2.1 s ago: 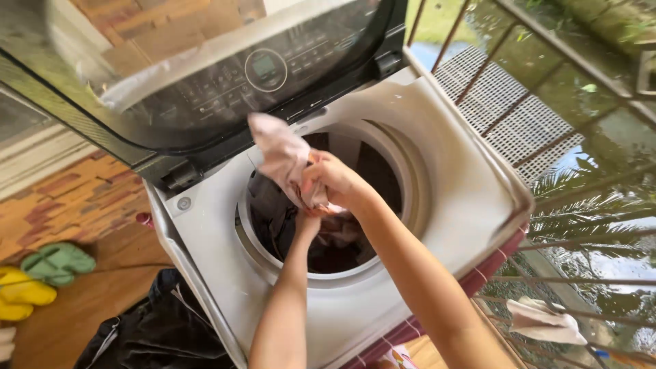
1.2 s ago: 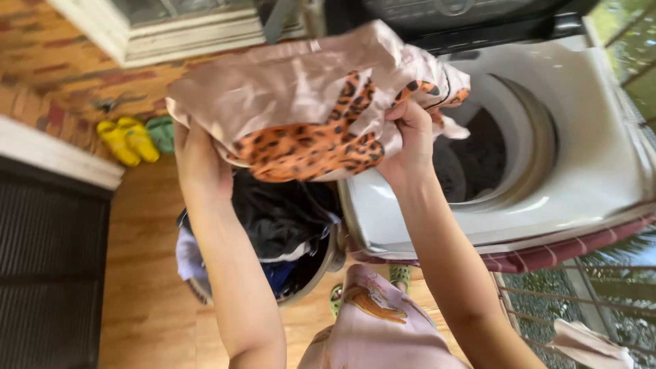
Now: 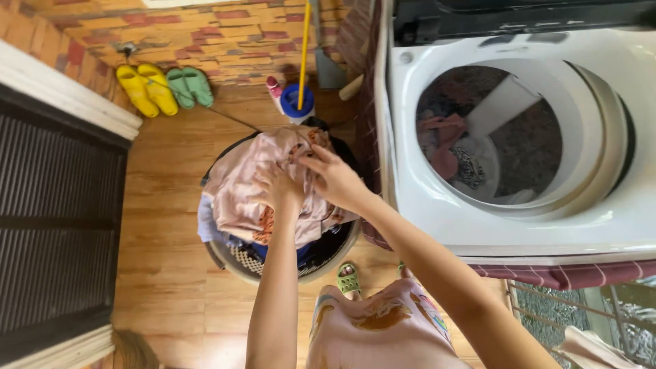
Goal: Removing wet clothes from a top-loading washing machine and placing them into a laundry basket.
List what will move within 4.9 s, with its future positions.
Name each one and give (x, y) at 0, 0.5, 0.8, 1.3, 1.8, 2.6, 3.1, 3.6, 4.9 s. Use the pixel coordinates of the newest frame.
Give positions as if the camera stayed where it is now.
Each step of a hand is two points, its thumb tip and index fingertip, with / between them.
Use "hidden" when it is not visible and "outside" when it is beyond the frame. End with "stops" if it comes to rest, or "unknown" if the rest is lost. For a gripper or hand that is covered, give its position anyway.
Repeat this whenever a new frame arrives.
light blue garment: hidden hidden hidden (406, 140) (464, 134) outside (289, 171) (258, 174) hidden
left hand: (299, 177)/(272, 162) (497, 125)/(495, 107) (441, 160)/(435, 166) (399, 173)/(381, 168) (457, 153)/(422, 147) (563, 47)/(552, 39) (272, 133)/(245, 117) (284, 174)/(267, 149) (420, 174)/(411, 167)
right hand: (320, 187)/(301, 161) (498, 134)/(497, 126) (455, 164)/(452, 160) (394, 166)/(384, 151) (451, 151)/(452, 141) (565, 130)/(633, 76) (312, 191)/(322, 129) (307, 206)/(290, 165) (433, 162)/(433, 145)

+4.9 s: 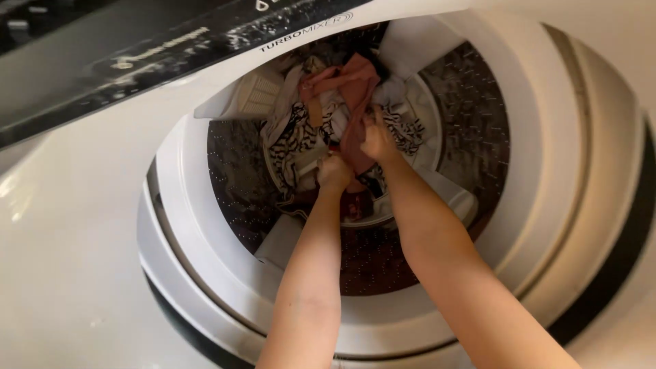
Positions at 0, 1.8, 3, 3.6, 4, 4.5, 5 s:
white jersey with red and blue trim: hidden outside (17, 352) outside stops
bunch of red and grey clothes: (354, 205) (354, 205) (354, 205) (354, 205) (354, 205) (354, 205) (364, 195)

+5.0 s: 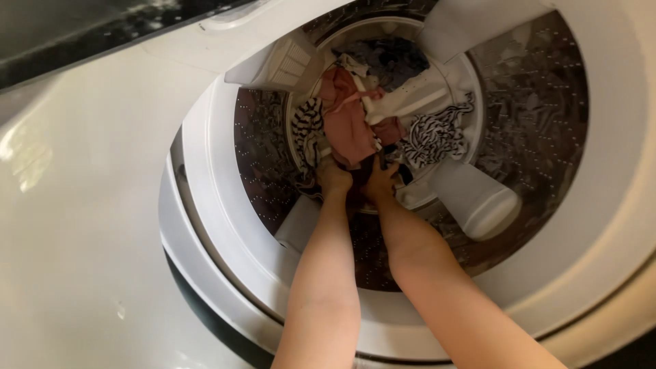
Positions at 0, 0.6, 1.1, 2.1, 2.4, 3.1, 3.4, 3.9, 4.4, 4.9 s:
bunch of red and grey clothes: (359, 184) (386, 194) outside (116, 357) outside (98, 368) stops
pink bra: (345, 121) (345, 121) (345, 121) (345, 121) (345, 121) (345, 121) (345, 121) (331, 144) (344, 208) hidden
left hand: (345, 173)/(334, 162) (362, 221)/(356, 158) (160, 338)/(174, 283) (151, 341)/(142, 320) outside/(87, 361) (255, 343)/(249, 323) (350, 193)/(348, 177) (337, 197)/(335, 190) (343, 204)/(322, 164) unknown
right hand: (361, 189)/(376, 157) (394, 195)/(392, 186) outside outside outside (332, 287)/(336, 246) (389, 181)/(393, 168) (341, 175)/(341, 164) (340, 185)/(332, 173) outside

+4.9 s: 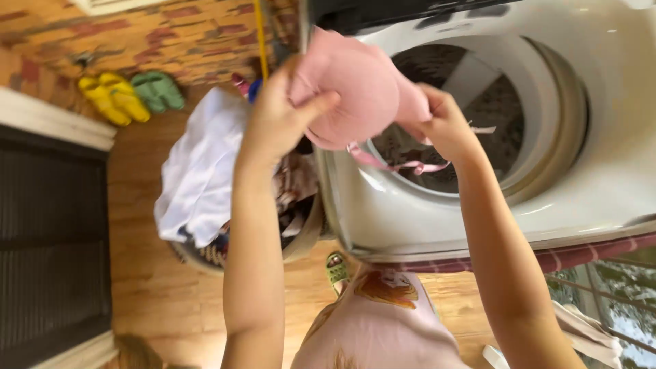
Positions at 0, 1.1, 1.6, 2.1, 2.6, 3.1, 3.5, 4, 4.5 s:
pink bra: (354, 92) (209, 210) stops
black and white striped garment: (437, 159) (437, 159) (437, 159) (437, 159) (426, 141) (437, 125) (451, 101) (122, 178) (171, 188)
left hand: (335, 98)/(325, 59) (297, 130)/(268, 107) (428, 124)/(422, 118) (391, 164)/(383, 165) (384, 159)/(379, 161) (417, 158)/(408, 130) (415, 107)/(404, 85) (130, 144)/(47, 125) (212, 197)/(186, 164)
right hand: (398, 118)/(392, 96) (340, 135)/(334, 114) (445, 125)/(442, 118) (399, 171)/(408, 167) (394, 163)/(401, 164) (437, 137)/(434, 139) (472, 112)/(467, 82) (221, 149)/(217, 120) (223, 204)/(201, 178)

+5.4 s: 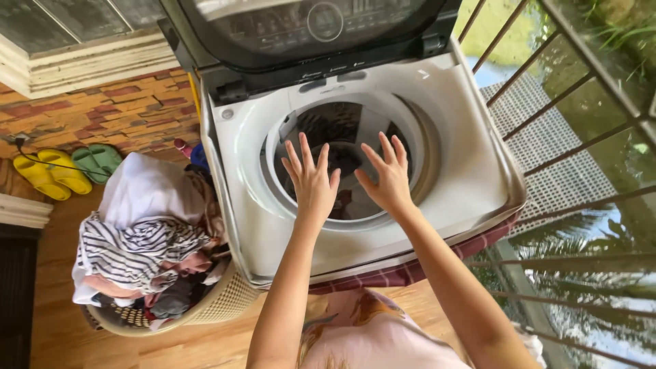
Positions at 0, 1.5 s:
left hand: (336, 169)/(326, 144) (343, 187)/(336, 162)

